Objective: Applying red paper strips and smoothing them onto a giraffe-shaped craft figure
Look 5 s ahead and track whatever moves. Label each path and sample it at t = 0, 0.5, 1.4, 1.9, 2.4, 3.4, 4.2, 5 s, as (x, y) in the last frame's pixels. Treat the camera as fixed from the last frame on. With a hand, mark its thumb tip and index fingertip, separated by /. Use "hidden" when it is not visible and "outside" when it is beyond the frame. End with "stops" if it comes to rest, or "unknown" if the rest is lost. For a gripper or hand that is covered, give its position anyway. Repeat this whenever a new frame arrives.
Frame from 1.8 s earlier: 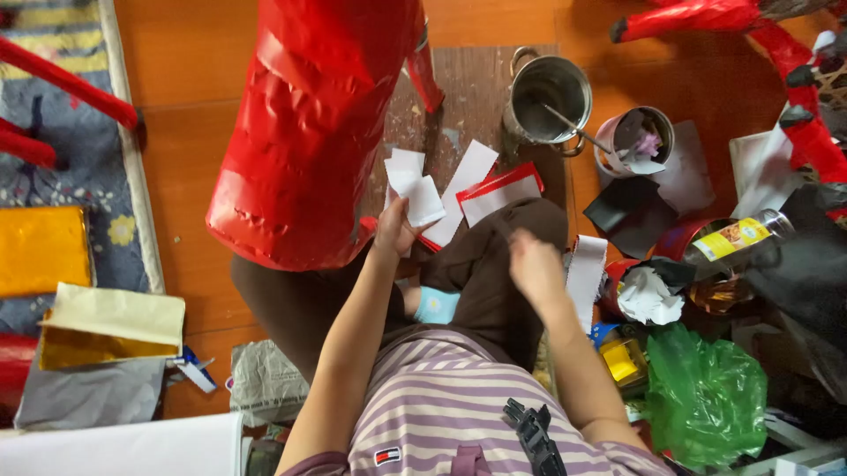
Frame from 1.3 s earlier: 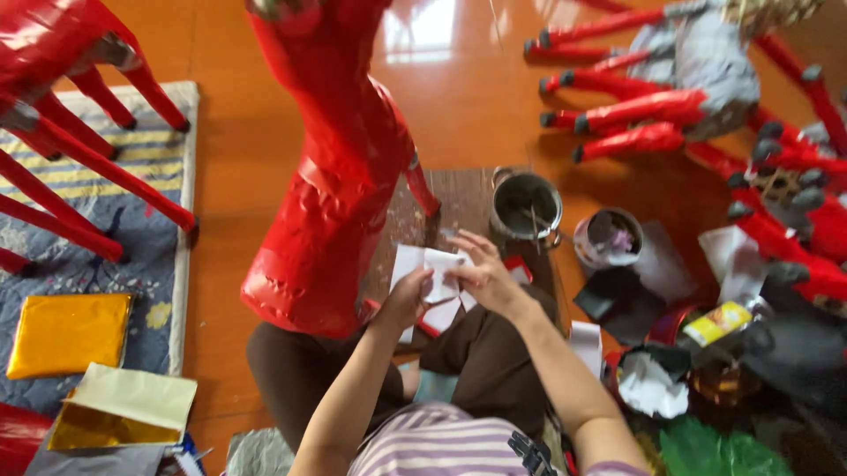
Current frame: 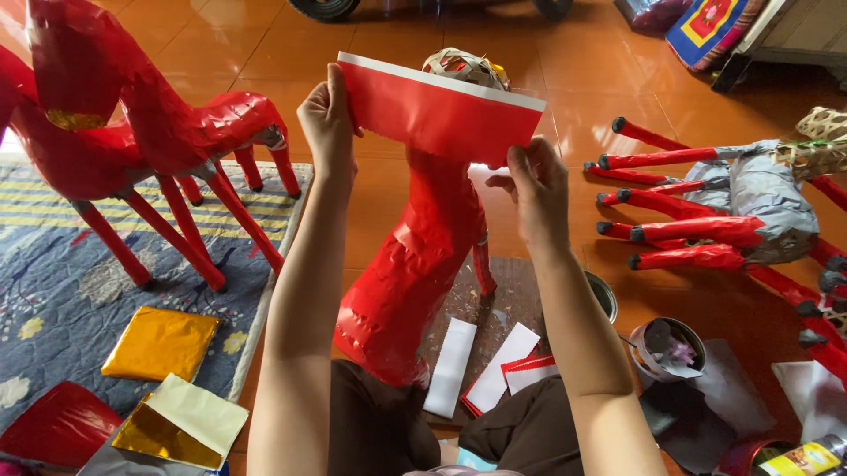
red paper-covered giraffe figure: (417, 251) (417, 251) (417, 251) (417, 251) (417, 251) (417, 251) (417, 251) (438, 269)
red paper strip with white back: (439, 114) (445, 130) (444, 136) (437, 142) (437, 148) (443, 138) (441, 160) (442, 159)
left hand: (332, 69)/(350, 105) (379, 67)/(384, 109) (407, 77)/(412, 102) (415, 96)/(422, 88) (419, 104)/(424, 96) (388, 136)/(425, 143) (308, 383)/(314, 381) (431, 412)/(422, 405)
right hand: (516, 154)/(514, 164) (490, 161)/(485, 169) (484, 166)/(478, 177) (478, 157)/(469, 168) (476, 159)/(472, 164) (446, 196)/(471, 165) (503, 274)/(505, 235) (476, 293)/(486, 247)

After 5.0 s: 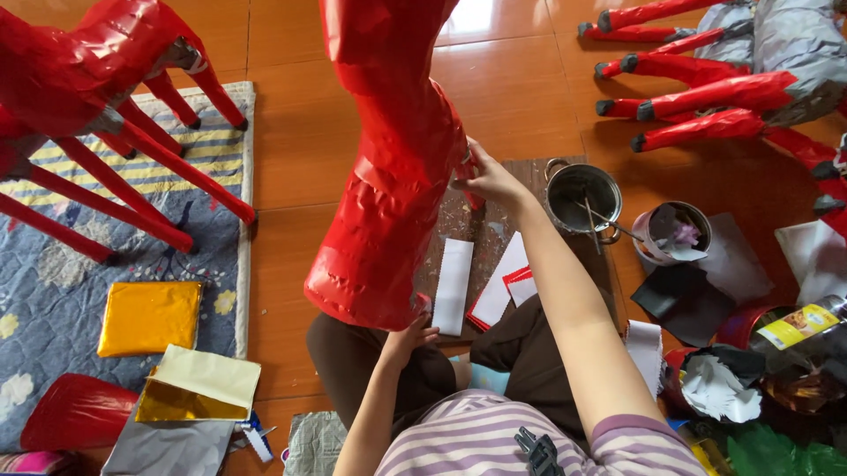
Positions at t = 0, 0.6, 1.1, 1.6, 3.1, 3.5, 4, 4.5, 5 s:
red paper-covered giraffe figure: (390, 185) (395, 186) (402, 186) (405, 166) (426, 120) (431, 109) (437, 136) stops
red paper strip with white back: (377, 26) (351, 36) (357, 41) hidden hidden hidden hidden hidden hidden
thin glue applicator stick: (592, 223) (592, 223) (592, 223) (592, 223) (592, 223) (592, 223) (592, 223) (584, 229) (547, 223)
left hand: (426, 317)/(417, 309) (433, 309)/(425, 313) (434, 315)/(424, 317) (422, 306)/(408, 298) (411, 236)/(403, 220) (413, 234)/(408, 217) (416, 288)/(404, 275) (432, 332)/(426, 325) (455, 328)/(451, 311)
right hand: (450, 193)/(453, 136) (457, 193)/(468, 177) (448, 193)/(468, 157) (469, 206)/(465, 178) (472, 219)/(480, 199) (473, 214)/(484, 192) (503, 254)/(502, 254) (589, 267)/(593, 248) (547, 249)/(538, 249)

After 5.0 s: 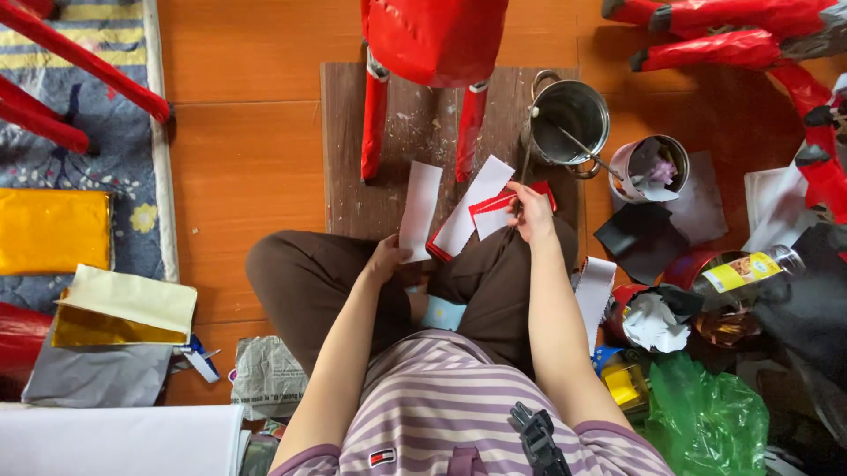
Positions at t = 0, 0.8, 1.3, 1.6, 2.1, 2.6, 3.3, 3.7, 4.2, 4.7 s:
red paper strip with white back: (420, 212) (394, 212) (389, 205) (391, 198) (401, 210) (410, 210) (446, 265) (457, 311) (630, 53) hidden
thin glue applicator stick: (527, 156) (418, 207) (415, 249) (430, 267) (410, 187) (429, 221) (573, 186) stops
left hand: (414, 255)/(411, 237) (409, 247)/(405, 234) (399, 239)/(406, 236) (397, 231)/(402, 231) (405, 243)/(405, 252) (402, 254)/(407, 241) (428, 222)/(429, 213) (432, 254)/(421, 216) (316, 116)/outside unknown
right hand: (519, 183)/(509, 181) (442, 233)/(430, 212) (446, 285)/(437, 267) (459, 300)/(449, 284) (430, 221)/(427, 203) (455, 252)/(449, 236) (464, 210)/(461, 198) (470, 223)/(468, 225) outside unknown

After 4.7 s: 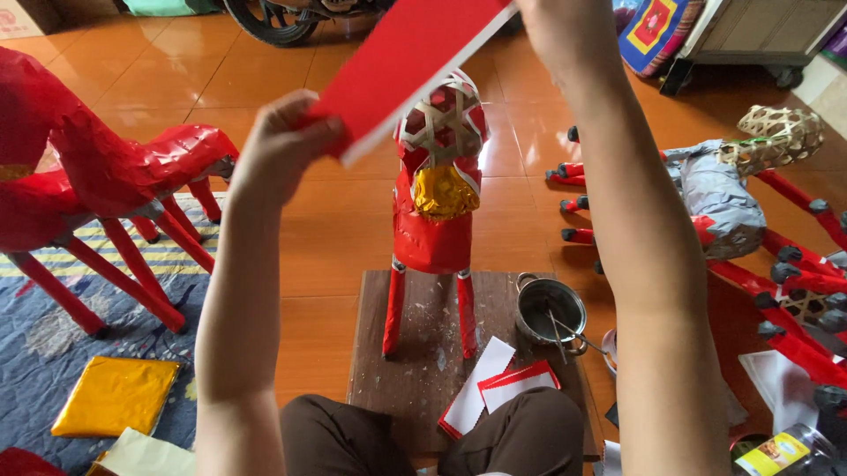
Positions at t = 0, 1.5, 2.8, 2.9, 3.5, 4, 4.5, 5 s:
red paper strip with white back: (410, 59) (430, 82) (434, 84) (434, 79) (436, 82) (431, 80) hidden hidden
left hand: (335, 123)/(335, 114) (377, 105)/(388, 100) (393, 117)/(407, 112) (399, 121)/(412, 117) (384, 133)/(396, 104) (381, 173)/(373, 149) (393, 216)/(394, 189) (363, 264)/(365, 237)
right hand: outside (479, 123)/(466, 115) (473, 131)/(460, 118) (473, 128)/(461, 116) (498, 149)/(483, 117) (471, 173)/(464, 162) (446, 177)/(455, 178) (482, 244)/(477, 230)

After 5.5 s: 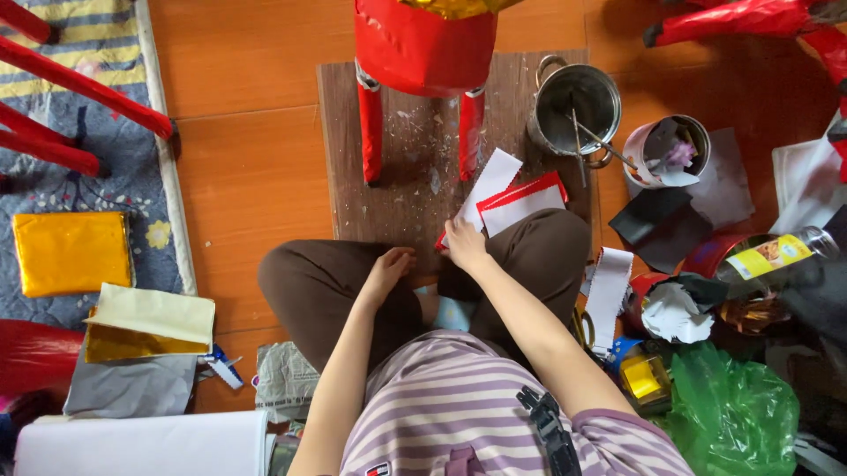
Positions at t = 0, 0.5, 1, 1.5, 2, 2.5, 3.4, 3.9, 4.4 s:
red paper-covered giraffe figure: (423, 40) (423, 40) (423, 40) outside (448, 18) (413, 14) (431, 6) (481, 77) (569, 162)
red paper strip with white back: (483, 196) (459, 213) (452, 227) (436, 254) stops
left hand: (411, 254)/(416, 249) (423, 230)/(421, 237) (419, 247)/(406, 238) (391, 150)/(365, 114) (388, 170)/(379, 145) (360, 169)/(358, 146) (387, 172)/(376, 138) (344, 156)/(304, 115) (298, 138)/(257, 112)
right hand: (444, 254)/(450, 226) (422, 266)/(418, 258) (487, 181)/(486, 161) (489, 146)/(483, 114) (441, 59)/(436, 47) (433, 50)/(423, 37) (533, 111)/(520, 105) (562, 107)/(543, 112) (596, 146)/(570, 167)

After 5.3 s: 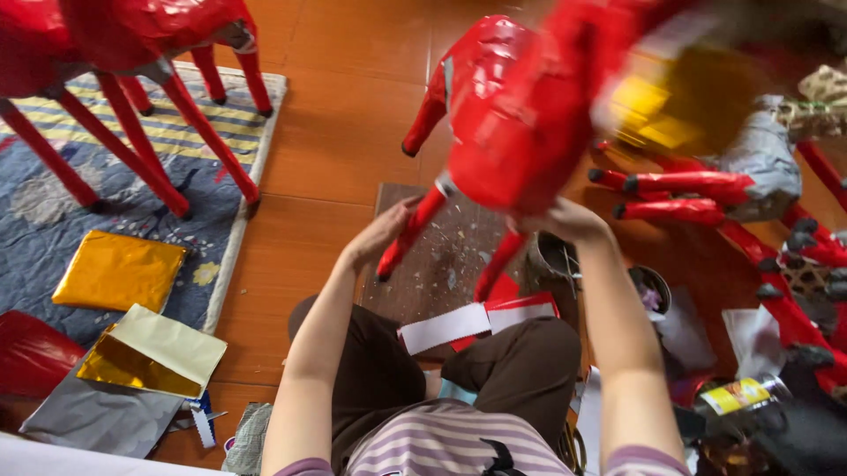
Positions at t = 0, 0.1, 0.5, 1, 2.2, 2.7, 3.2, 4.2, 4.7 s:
red paper-covered giraffe figure: (516, 119) (495, 122) (472, 139) (475, 144) (471, 160) stops
red paper strip with white back: (445, 328) (445, 328) (445, 328) (445, 328) (454, 331) (451, 326) (430, 299) (430, 301) (429, 289)
thin glue applicator stick: hidden hidden hidden hidden (576, 259) (545, 268) (555, 257) (436, 315) (458, 324)
left hand: (414, 216)/(419, 195) (438, 236)/(426, 199) (430, 236)/(422, 216) (426, 238)/(421, 218) (426, 344)/(409, 326) (419, 322)/(415, 322) (410, 314)/(404, 315) (420, 334)/(422, 337) (421, 316)/(418, 320)
right hand: (532, 197)/(510, 200) (494, 213)/(485, 198) (484, 220)/(477, 202) (474, 219)/(473, 196) (567, 268)/(573, 265) (539, 296)/(547, 282) (553, 292)/(542, 290) (457, 348)/(451, 335) (477, 360)/(470, 344)

